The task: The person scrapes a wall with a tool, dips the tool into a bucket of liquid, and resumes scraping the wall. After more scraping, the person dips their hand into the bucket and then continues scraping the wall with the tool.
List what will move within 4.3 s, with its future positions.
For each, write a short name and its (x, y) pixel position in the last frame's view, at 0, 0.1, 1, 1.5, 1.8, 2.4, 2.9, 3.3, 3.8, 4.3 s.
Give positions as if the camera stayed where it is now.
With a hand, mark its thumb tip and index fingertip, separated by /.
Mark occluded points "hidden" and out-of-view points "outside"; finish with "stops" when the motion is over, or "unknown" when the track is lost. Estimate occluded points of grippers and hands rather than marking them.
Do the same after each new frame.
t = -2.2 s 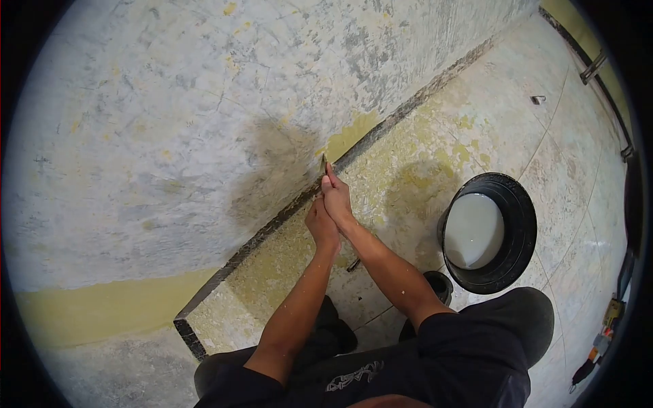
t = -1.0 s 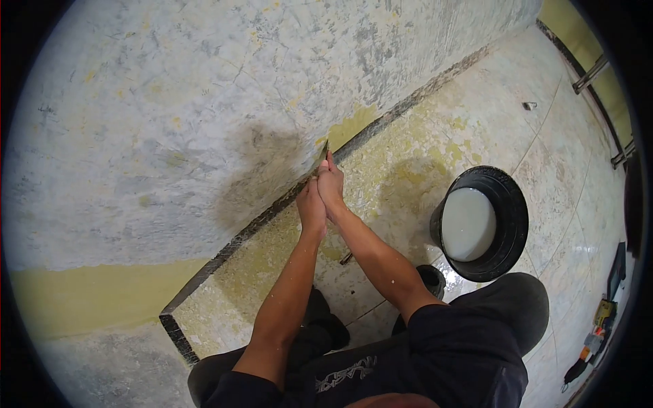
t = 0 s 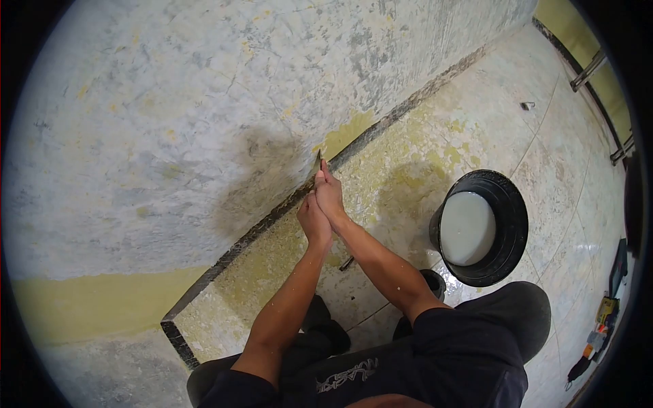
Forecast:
metal paint scraper: (318, 163) (318, 163) (319, 162) (321, 160) (318, 160) (324, 147) (317, 158) (331, 143) (316, 159) (326, 148)
left hand: (313, 192)/(325, 192) (314, 191)/(325, 192) (311, 188)/(321, 188) (313, 186)/(324, 186) (308, 189)/(320, 189) (309, 178)/(322, 180) (310, 190)/(322, 188) (317, 172)/(326, 176) (310, 191)/(322, 192) (312, 178)/(324, 179)
right hand: (318, 173)/(322, 164) (318, 173)/(322, 164) (315, 172)/(322, 161) (320, 168)/(323, 163) (319, 168)/(323, 162) (321, 157)/(327, 151) (317, 167)/(324, 155) (329, 151)/(333, 146) (315, 169)/(322, 157) (323, 157)/(329, 150)

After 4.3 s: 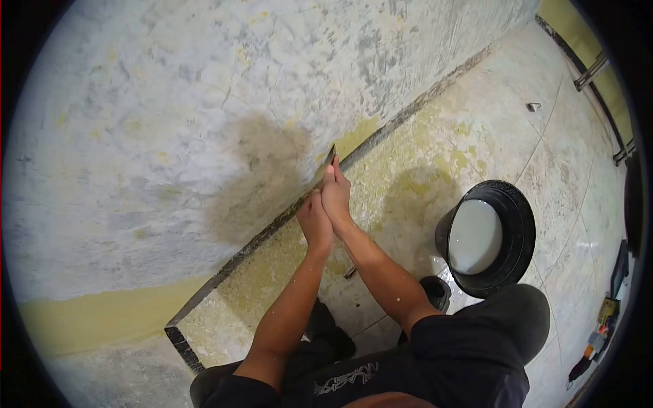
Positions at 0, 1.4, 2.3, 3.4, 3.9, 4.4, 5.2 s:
metal paint scraper: (331, 157) (325, 163) (321, 165) (304, 167) (313, 185) (311, 178) (317, 176)
left hand: (317, 189)/(329, 189) (311, 193)/(322, 194) (304, 203)/(315, 201) (282, 199)/(287, 197) (304, 214)/(318, 225) (302, 205)/(315, 216) (307, 198)/(317, 212)
right hand: (328, 166)/(334, 158) (321, 172)/(325, 162) (316, 176)/(325, 164) (300, 179)/(307, 169) (312, 193)/(316, 184) (311, 187)/(305, 181) (318, 182)/(305, 185)

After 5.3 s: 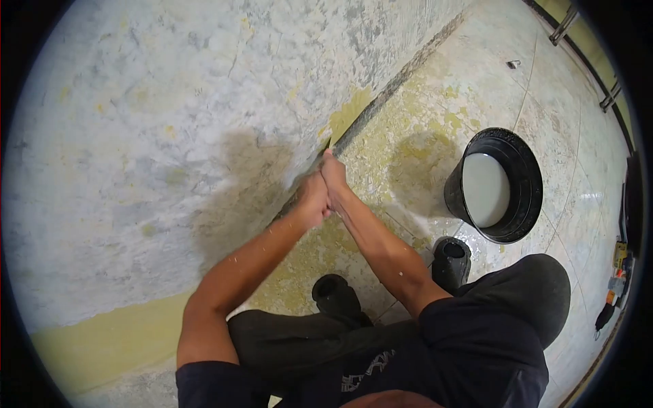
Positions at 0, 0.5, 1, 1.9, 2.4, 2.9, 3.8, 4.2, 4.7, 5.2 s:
metal paint scraper: (326, 146) (319, 157) (316, 157) (318, 150) (312, 141) (312, 139) (326, 131) (322, 134) (311, 174) (301, 174)
left hand: (320, 166)/(329, 180) (319, 180)/(329, 191) (311, 181)/(321, 192) (316, 177)/(329, 186) (309, 175)/(320, 182) (312, 177)/(325, 183) (319, 162)/(329, 171) (320, 164)/(333, 176) (314, 198)/(327, 209) (299, 200)/(308, 209)
right hand: (326, 152)/(312, 161) (324, 163)/(307, 173) (318, 162)/(306, 171) (320, 157)/(311, 159) (315, 149)/(314, 146) (316, 151)/(315, 144) (326, 140)/(318, 144) (325, 144)/(321, 145) (316, 180)/(307, 184) (304, 181)/(296, 180)

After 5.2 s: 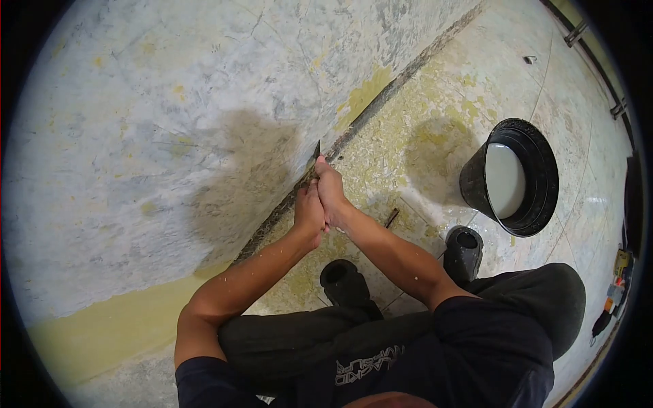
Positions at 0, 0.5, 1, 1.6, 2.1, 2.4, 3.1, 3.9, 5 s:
metal paint scraper: (316, 152) (330, 141) (335, 138) (333, 138) (339, 128) (346, 120) (350, 118) (350, 107) (347, 122)
left hand: (315, 179)/(322, 190) (321, 164)/(329, 176) (329, 164)/(340, 180) (334, 162)/(343, 178) (334, 155)/(347, 170) (342, 149)/(352, 159) (349, 148)/(357, 159) (347, 136)/(359, 148) (344, 152)/(356, 162)
right hand: (319, 159)/(309, 159) (329, 147)/(315, 152) (335, 147)/(318, 157) (340, 144)/(324, 151) (337, 138)/(326, 139) (348, 127)/(338, 126) (353, 126)/(340, 129) (352, 116)/(345, 117) (346, 132)/(344, 127)

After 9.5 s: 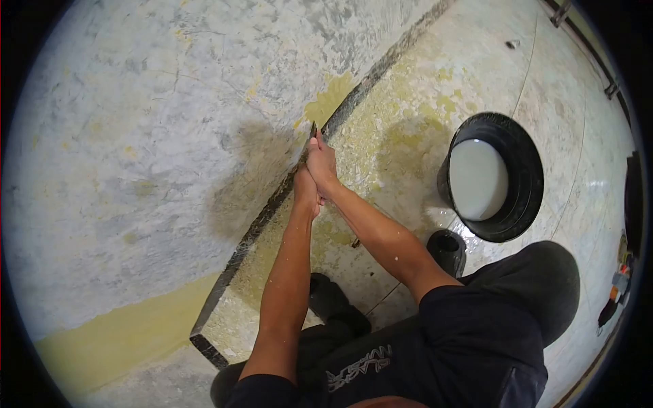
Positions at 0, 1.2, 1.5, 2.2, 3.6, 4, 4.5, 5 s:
metal paint scraper: (313, 132) (313, 132) (307, 138) (312, 133) (295, 155) (305, 139) (301, 147) (301, 144)
left hand: (306, 158)/(322, 166) (313, 156)/(328, 164) (307, 163)/(323, 168) (312, 156)/(328, 162) (298, 181)/(313, 184) (303, 169)/(317, 172) (299, 175)/(312, 174) (299, 171)/(313, 175)
right hand: (313, 142)/(316, 135) (314, 142)/(319, 136) (307, 148)/(312, 140) (312, 143)/(317, 133) (295, 166)/(301, 154) (305, 150)/(311, 143) (301, 156)/(306, 147) (300, 154)/(306, 144)

